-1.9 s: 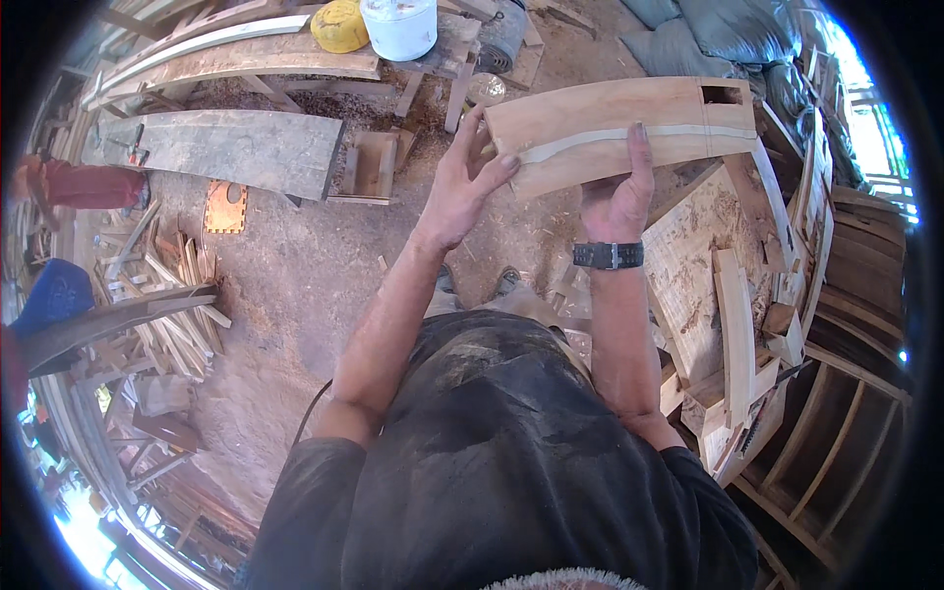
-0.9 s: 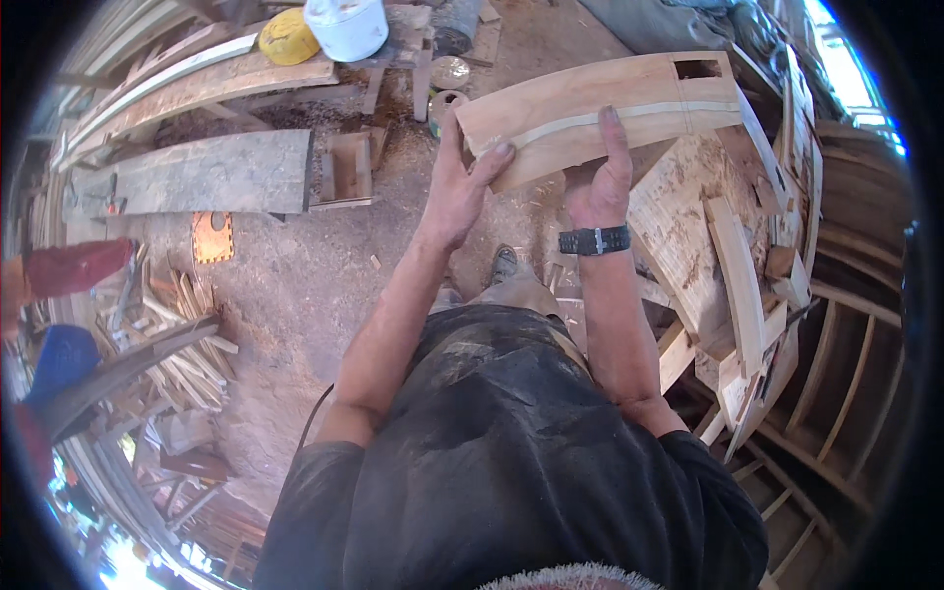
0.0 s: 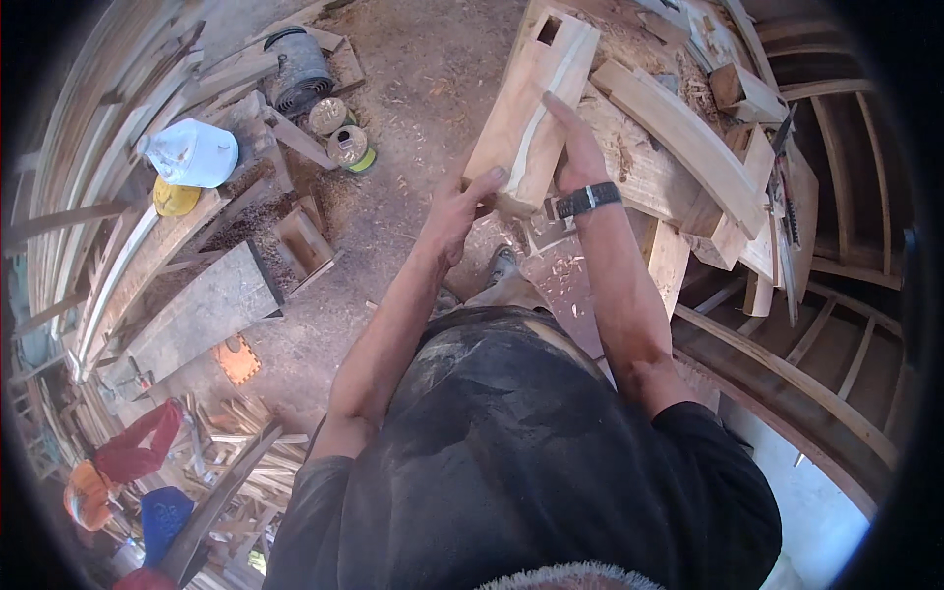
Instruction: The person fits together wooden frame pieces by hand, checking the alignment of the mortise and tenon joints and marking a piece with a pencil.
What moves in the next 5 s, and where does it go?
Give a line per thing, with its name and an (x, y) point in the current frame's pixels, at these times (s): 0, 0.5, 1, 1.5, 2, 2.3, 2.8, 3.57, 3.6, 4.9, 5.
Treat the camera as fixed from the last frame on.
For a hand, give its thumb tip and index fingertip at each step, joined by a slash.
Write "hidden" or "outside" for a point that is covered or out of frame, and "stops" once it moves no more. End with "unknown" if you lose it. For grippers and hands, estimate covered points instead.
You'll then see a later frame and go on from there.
mortised wooden block with a pale stripe: (533, 109) (538, 104) (544, 103) (539, 103) (539, 106) (557, 94) stops
curved wooden rail with tenons: (683, 143) (683, 143) (672, 131) (691, 127) (681, 116) (671, 120) (508, 120) (355, 179) (355, 178) (396, 153) (397, 152)
left hand: (501, 168)/(499, 165) (503, 174)/(493, 160) (514, 174)/(500, 160) (508, 178)/(498, 168) (513, 177)/(490, 161) (513, 169)/(475, 140) (417, 133)/(420, 100) (259, 188)/(278, 162) (258, 189)/(276, 163) (277, 156)/(298, 124) (277, 151)/(299, 120)
right hand: (548, 92)/(535, 93) (629, 119)/(634, 104) (670, 163)/(687, 106) (704, 176)/(727, 115) (698, 170)/(725, 116) (698, 163)/(728, 122) (588, 195)/(587, 97) (525, 139)/(545, 88) (533, 144)/(546, 101) (521, 177)/(526, 152) (528, 182)/(534, 157)

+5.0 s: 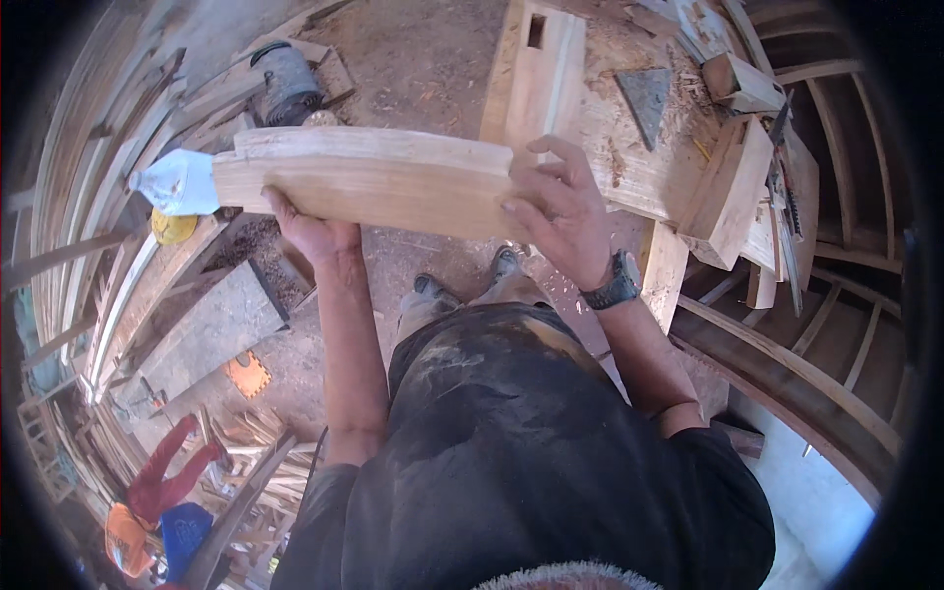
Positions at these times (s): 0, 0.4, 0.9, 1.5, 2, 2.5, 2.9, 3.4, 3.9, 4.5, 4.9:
mortised wooden block with a pale stripe: (543, 96) (543, 96) (543, 96) (543, 96) (555, 116) (565, 115) (570, 117) (568, 114) (546, 111) stops
curved wooden rail with tenons: (381, 180) (471, 147) (678, 114) (720, 107) (721, 111) (717, 87) (725, 64) (712, 37) outside outside outside
left hand: (264, 184)/(284, 149) (342, 118)/(370, 97) (549, 54)/(581, 50) (561, 97)/(551, 88) (572, 109)/(529, 57) (588, 112)/(548, 57) (592, 112)/(557, 59) (591, 113)/(558, 61) (567, 108)/(524, 60) (579, 117)/(532, 70) (582, 117)/(533, 71)
right hand: (514, 201)/(519, 175) (617, 194)/(625, 141) (774, 242)/(764, 167) (835, 194)/(829, 157) (825, 177)/(817, 148) (829, 133)/(814, 100) (832, 74)/(813, 56) (805, 41)/(780, 12) outside unknown

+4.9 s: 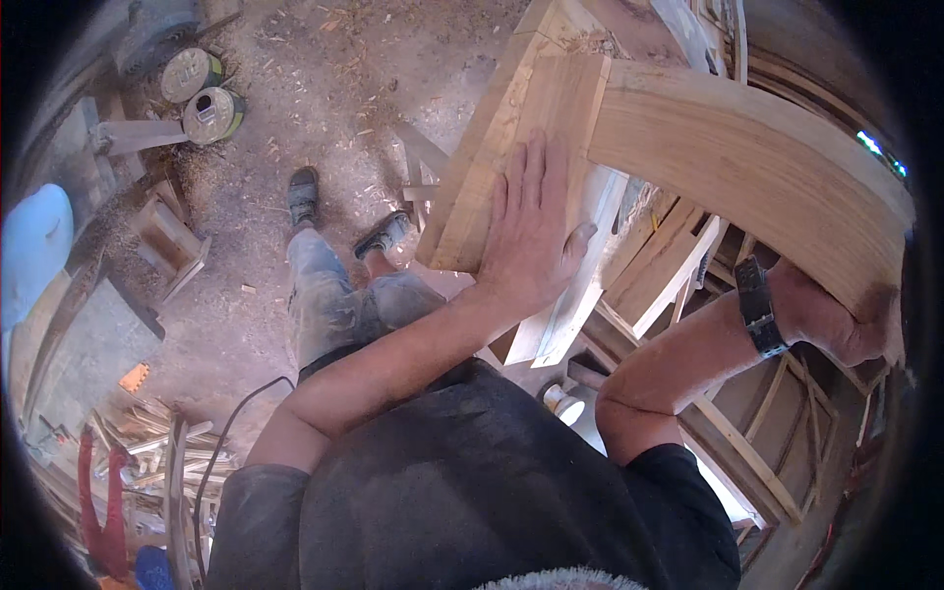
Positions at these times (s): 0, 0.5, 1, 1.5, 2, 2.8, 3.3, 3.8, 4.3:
mortised wooden block with a pale stripe: (553, 204) (556, 207) (550, 208) (534, 194) (517, 157) stops
curved wooden rail with tenons: (760, 159) (761, 160) (770, 183) (820, 221) (751, 242) (666, 133) (648, 7) (712, 91) (789, 192)
plain mortised wooden block: (665, 263) (665, 263) (665, 263) (665, 263) (665, 263) (664, 258) (642, 277) (635, 246) (643, 258)
left hand: (584, 224)/(551, 136) (584, 222)/(551, 136) (581, 217)/(548, 130) (569, 204)/(540, 122) (748, 271)/(740, 157) (783, 187)/(690, 8) unknown

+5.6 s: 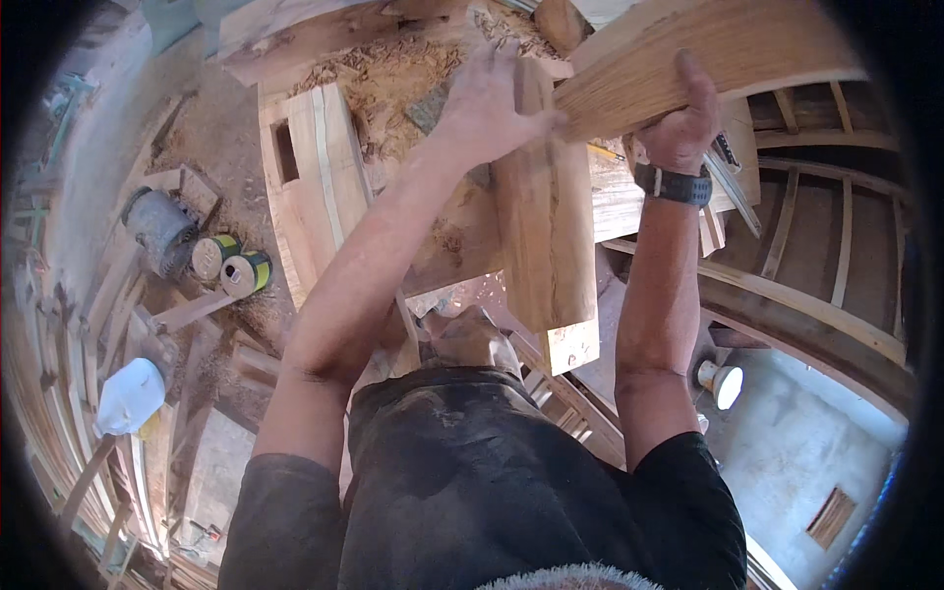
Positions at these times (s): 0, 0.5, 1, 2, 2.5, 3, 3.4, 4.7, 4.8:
curved wooden rail with tenons: (708, 52) (707, 66) (699, 66) (703, 78) (707, 82) (467, 18) (432, 60) (302, 11) outside
plain mortised wooden block: (544, 195) (546, 195) (544, 200) (546, 203) (539, 205) (540, 214) (544, 221) stops
left hand: (552, 101)/(505, 27) (555, 141)/(507, 45) (556, 149)/(510, 56) (545, 110)/(495, 60) (540, 107)/(488, 64) (550, 152)/(522, 106) (507, 123)/(436, 11) (378, 96)/(251, 13) (374, 118)/(241, 55)
right hand: (682, 52)/(669, 32) (698, 67)/(687, 42) (635, 110)/(653, 83) (644, 108)/(653, 89) (685, 93)/(696, 78) (617, 56)/outside (562, 43)/outside unknown

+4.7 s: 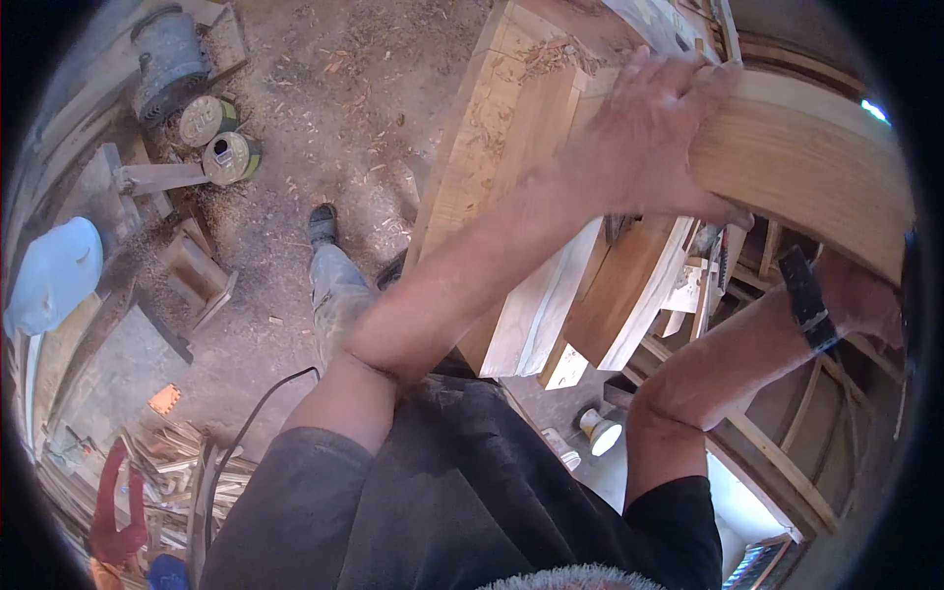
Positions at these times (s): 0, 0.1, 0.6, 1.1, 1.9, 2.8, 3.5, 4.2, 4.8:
mortised wooden block with a pale stripe: (534, 243) (534, 243) (534, 224) (536, 232) (559, 247) (592, 248) (523, 223) (520, 222) (518, 213)
curved wooden rail with tenons: (760, 147) (762, 147) (737, 147) (754, 142) (765, 136) (739, 207) (670, 198) stops
left hand: (723, 219)/(722, 64) (699, 215)/(676, 58) (577, 207)/(526, 124) (570, 193)/(520, 118) (567, 178)/(535, 109) (614, 222)/(556, 125) (552, 200)/(528, 90) (538, 185)/(491, 85) (529, 177)/(503, 135)

